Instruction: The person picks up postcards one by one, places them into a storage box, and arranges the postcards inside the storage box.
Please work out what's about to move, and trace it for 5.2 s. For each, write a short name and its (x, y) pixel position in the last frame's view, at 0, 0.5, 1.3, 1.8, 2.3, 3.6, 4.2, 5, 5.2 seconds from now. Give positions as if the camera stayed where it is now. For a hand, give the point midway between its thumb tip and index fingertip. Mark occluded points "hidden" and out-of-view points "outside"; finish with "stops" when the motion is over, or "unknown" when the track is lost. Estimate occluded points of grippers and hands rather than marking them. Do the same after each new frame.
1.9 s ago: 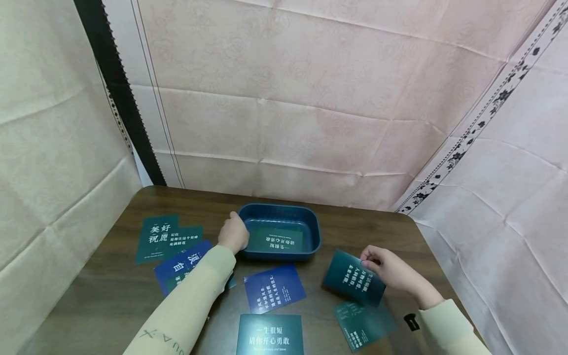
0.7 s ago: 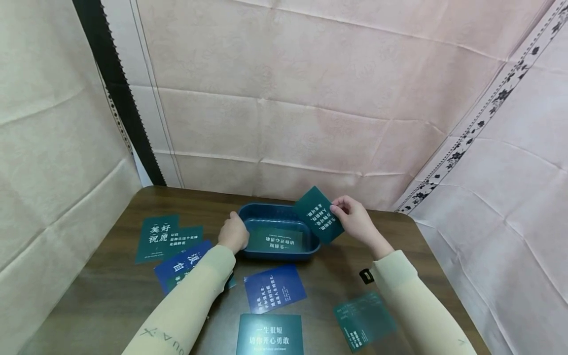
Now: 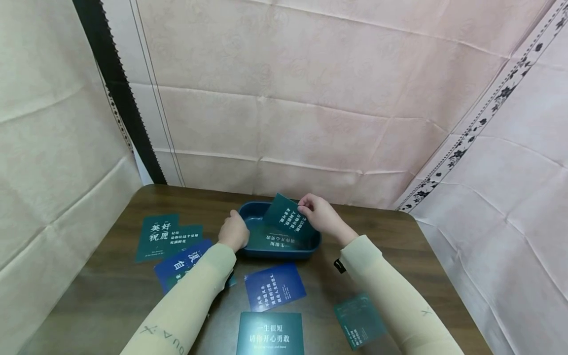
dark green postcard with vertical text: (289, 219) (284, 228) (285, 232) stops
right hand: (297, 207) (288, 216) (286, 224) (285, 226) (285, 228) (308, 222) (337, 258) (349, 299) (350, 301)

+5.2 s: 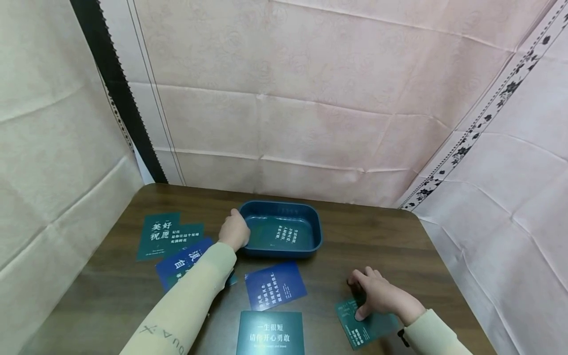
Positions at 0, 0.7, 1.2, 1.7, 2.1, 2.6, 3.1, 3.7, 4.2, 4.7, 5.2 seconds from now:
green postcard with small text: (367, 319) (367, 321) (369, 320) (368, 320) (369, 321) (370, 321) (364, 304) (349, 261) (320, 225) (294, 218) (282, 229)
right hand: (351, 301) (353, 305) (355, 307) (355, 307) (355, 307) (359, 303) (361, 283) (351, 244) (327, 211) (301, 203) (284, 215)

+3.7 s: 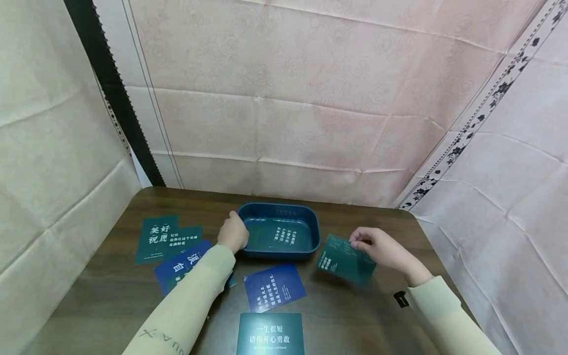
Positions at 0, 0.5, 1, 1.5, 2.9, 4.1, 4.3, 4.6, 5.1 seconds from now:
green postcard with small text: (347, 260) (318, 225) (292, 219) (281, 230) (273, 238) (272, 239) (278, 239) stops
right hand: (349, 244) (325, 212) (299, 204) (282, 216) (277, 237) (273, 231) (274, 228) (277, 234) (274, 266)

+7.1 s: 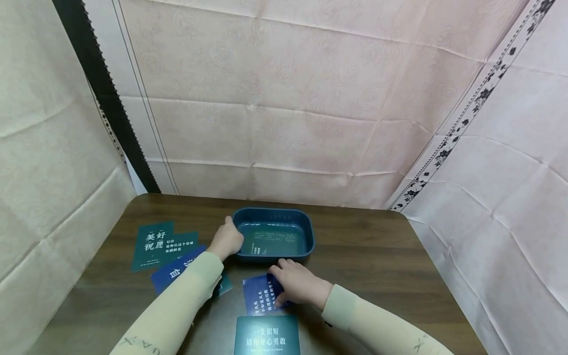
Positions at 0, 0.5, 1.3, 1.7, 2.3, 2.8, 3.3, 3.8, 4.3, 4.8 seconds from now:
blue postcard with vertical text: (272, 294) (273, 294) (275, 296) (276, 295) (277, 294) (280, 294) (283, 289) (292, 268) (293, 235) (288, 221)
right hand: (269, 290) (270, 289) (273, 292) (274, 291) (277, 288) (282, 281) (287, 273) (298, 253) (303, 224) (298, 211)

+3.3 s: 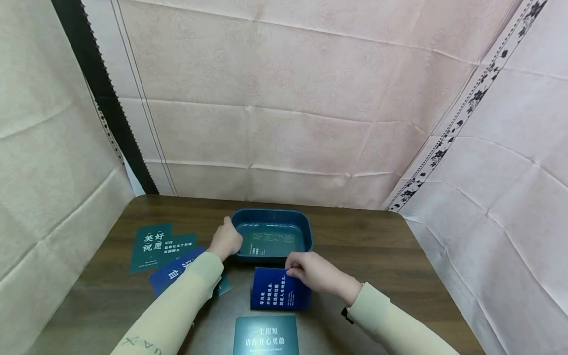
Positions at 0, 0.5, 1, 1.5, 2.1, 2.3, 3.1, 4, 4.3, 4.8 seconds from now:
blue postcard with vertical text: (281, 289) (290, 267) (292, 234) (287, 221) (275, 233) (275, 234) (274, 238) stops
right hand: (286, 272) (297, 252) (302, 224) (296, 211) (281, 223) (280, 224) (276, 231) (275, 236) stops

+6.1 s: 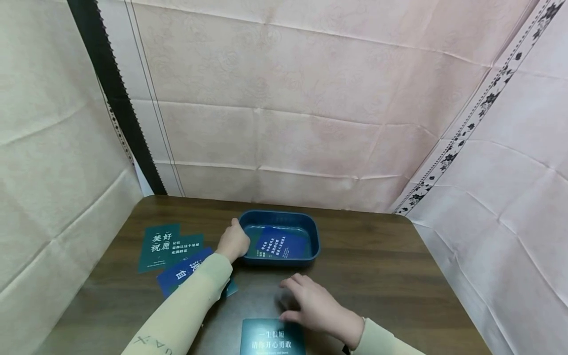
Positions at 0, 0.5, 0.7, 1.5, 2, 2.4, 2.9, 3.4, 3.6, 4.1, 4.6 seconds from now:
green postcard with two-line heading: (272, 341) (273, 341) (273, 341) (273, 340) (274, 337) (275, 329) (280, 310) (292, 282) (299, 263) (301, 238) (293, 229)
right hand: (277, 301) (275, 327) (277, 328) (278, 332) (281, 330) (282, 321) (290, 299) (304, 272) (310, 258) (312, 237) (301, 225)

